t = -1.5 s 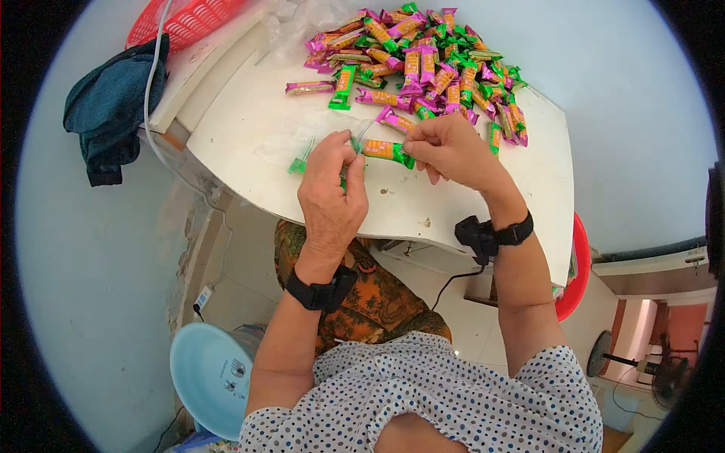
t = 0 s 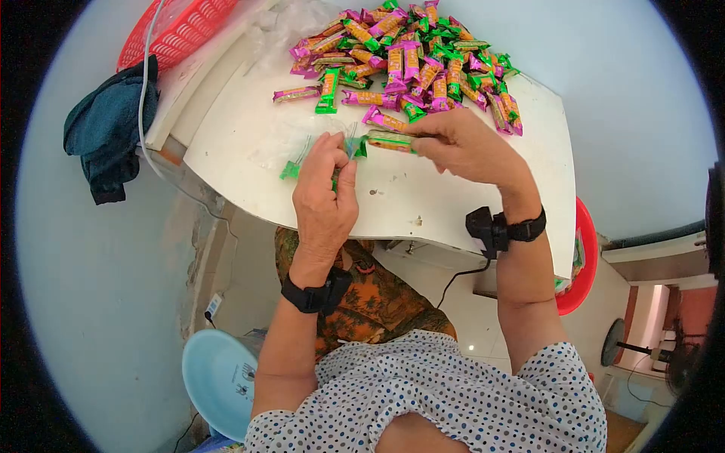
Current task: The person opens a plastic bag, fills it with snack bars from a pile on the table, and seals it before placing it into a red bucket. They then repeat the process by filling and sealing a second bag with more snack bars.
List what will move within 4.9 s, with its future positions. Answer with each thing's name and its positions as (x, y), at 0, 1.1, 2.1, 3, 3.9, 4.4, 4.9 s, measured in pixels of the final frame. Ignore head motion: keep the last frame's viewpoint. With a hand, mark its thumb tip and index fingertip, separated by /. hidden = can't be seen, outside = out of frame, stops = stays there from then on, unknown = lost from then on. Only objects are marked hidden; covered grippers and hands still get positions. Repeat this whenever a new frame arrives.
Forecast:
clear plastic zip bag: (319, 159) (312, 156) (342, 157) (325, 156) (327, 150) (321, 146) (331, 149)
green-wrapped snack bar: (393, 142) (360, 144) (357, 137) hidden hidden hidden hidden
left hand: (350, 162)/(344, 159) (348, 161)/(341, 159) (379, 183)/(365, 141) (356, 165)/(362, 141) (320, 183)/(329, 153) (325, 177)/(334, 154) (352, 179)/(350, 167)
right hand: (416, 146)/(406, 141) (372, 133)/(360, 138) (390, 144)/(393, 146) (391, 161)/(397, 161) (392, 169)/(394, 163) (385, 166)/(355, 142) (424, 127)/(416, 109)

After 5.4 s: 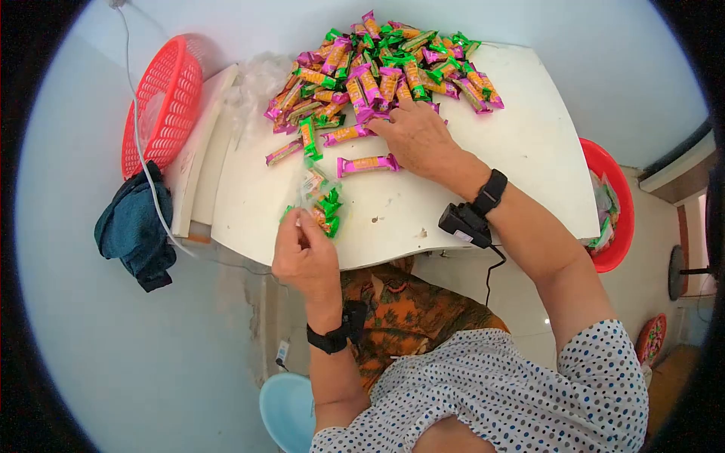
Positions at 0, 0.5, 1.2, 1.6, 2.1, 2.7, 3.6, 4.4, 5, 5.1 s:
clear plastic zip bag: (317, 202) (323, 202) (318, 203) (315, 199) (307, 200) (302, 207) (302, 216) stops
green-wrapped snack bar: (386, 129) (387, 127) (369, 111) (397, 166) (367, 193) hidden hidden hidden hidden hidden
green-wrapped snack bar: (309, 138) (309, 138) (309, 138) (309, 138) (309, 138) (309, 138) (309, 138) (314, 106) (374, 196) (366, 195)
left hand: (306, 214)/(300, 209) (345, 209)/(337, 203) (356, 199)/(344, 187) (346, 201)/(338, 200) (347, 203)/(337, 202) stops
right hand: (390, 138)/(387, 134) (387, 134)/(380, 125) (398, 116)/(388, 109) (420, 159)/(415, 157) (387, 187)/(381, 189) (350, 216)/(350, 218) (329, 125)/(319, 125) (330, 114)/(326, 100) (384, 189)/(378, 186) (377, 189)/(368, 184)

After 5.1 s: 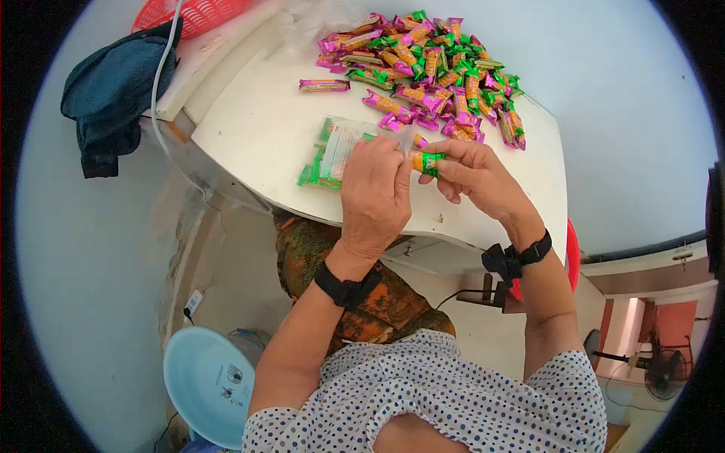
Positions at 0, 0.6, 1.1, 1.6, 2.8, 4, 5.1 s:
clear plastic zip bag: (346, 153) (346, 153) (356, 149) (354, 151) (355, 149) (358, 149) (414, 161)
green-wrapped snack bar: (472, 91) (472, 91) (472, 91) (473, 88) (413, 146) hidden hidden
green-wrapped snack bar: hidden hidden hidden hidden (457, 92) (456, 83) (467, 152)
right hand: (437, 161)/(422, 153) (389, 169)/(383, 168) (469, 114)/(464, 114) (471, 105)/(479, 114) (419, 156)/(415, 158) (459, 86)/(461, 73) (461, 153)/(457, 158)

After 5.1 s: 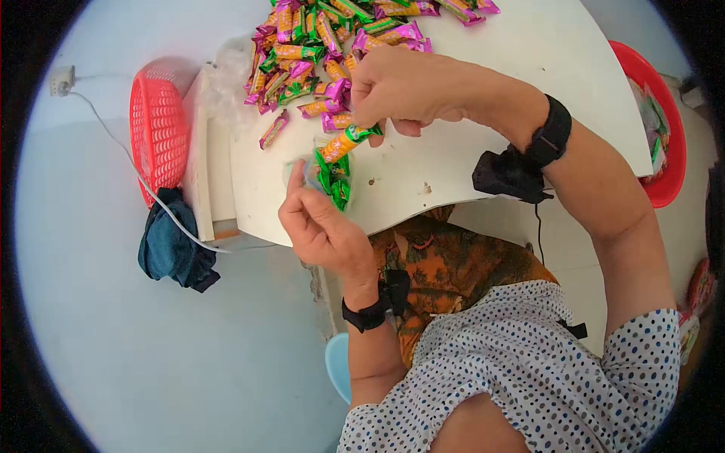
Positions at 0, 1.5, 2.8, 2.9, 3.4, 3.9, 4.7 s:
clear plastic zip bag: (325, 181) (315, 202) (333, 187) (335, 187) (329, 192) (325, 196) (312, 195)
green-wrapped snack bar: (346, 142) (294, 190) hidden hidden hidden hidden hidden
left hand: (304, 192)/(311, 184) (345, 196)/(340, 192) (331, 179)/(319, 155) (339, 178)/(315, 157) (348, 185)/(317, 163) (346, 196)/(314, 163) (340, 202)/(320, 192)
right hand: (368, 125)/(376, 126) (352, 160)/(356, 155) (368, 153)/(376, 145) (372, 150)/(374, 141) (364, 150)/(357, 146) (360, 175)/(365, 158) (349, 186)/(351, 169)

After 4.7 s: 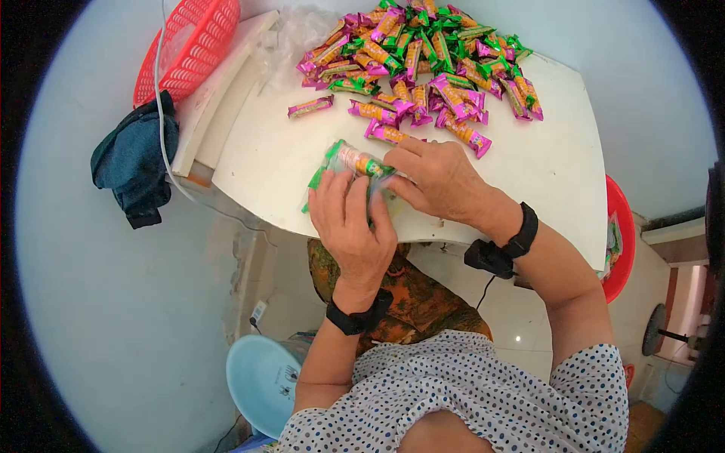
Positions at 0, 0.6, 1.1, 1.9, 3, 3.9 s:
clear plastic zip bag: (351, 176) (355, 179) (366, 182) (365, 188) (353, 184) (335, 240)
left hand: (372, 195)/(363, 177) (373, 215)/(370, 190) (339, 175)/(340, 149) (339, 179)/(348, 152) (388, 234)/(369, 200) (324, 286)/(317, 284)
right hand: (389, 184)/(401, 171) (398, 164)/(396, 155) (395, 164)/(402, 154) (400, 174)/(394, 140) (415, 162)/(400, 144) (406, 228)/(385, 210)

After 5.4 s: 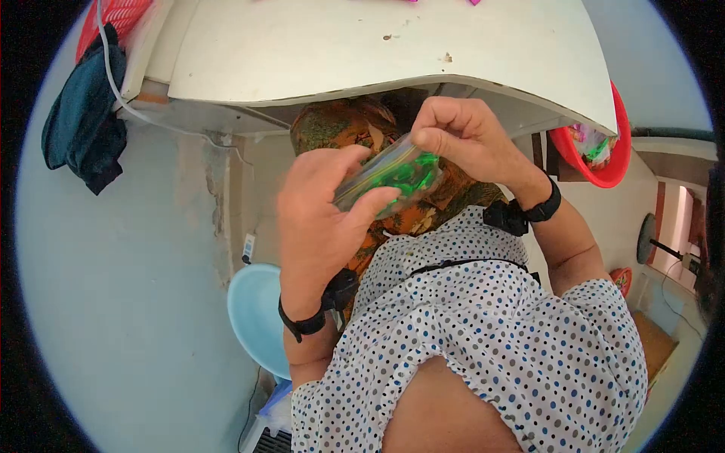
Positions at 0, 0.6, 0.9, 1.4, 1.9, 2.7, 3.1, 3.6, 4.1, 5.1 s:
clear plastic zip bag: (391, 179) (409, 191) (409, 192) (405, 192) (395, 195) (408, 212) (412, 221) (420, 205) (433, 213) (610, 105)
left hand: (375, 187)/(361, 155) (383, 188)/(376, 187) (383, 187)/(378, 188) (387, 191)/(378, 185) (353, 211)/(342, 212) (378, 204)/(372, 201) (388, 206)/(383, 205) (369, 210)/(357, 207) (389, 214)/(377, 208) (423, 25)/(404, 48)
right hand: (413, 138)/(422, 147) (414, 167)/(413, 162) (412, 174)/(412, 168) (409, 173)/(408, 171) (420, 159)/(421, 163) (410, 184)/(414, 176) (418, 202)/(413, 196) (437, 184)/(427, 182) (450, 206)/(436, 194) (630, 122)/(623, 113)

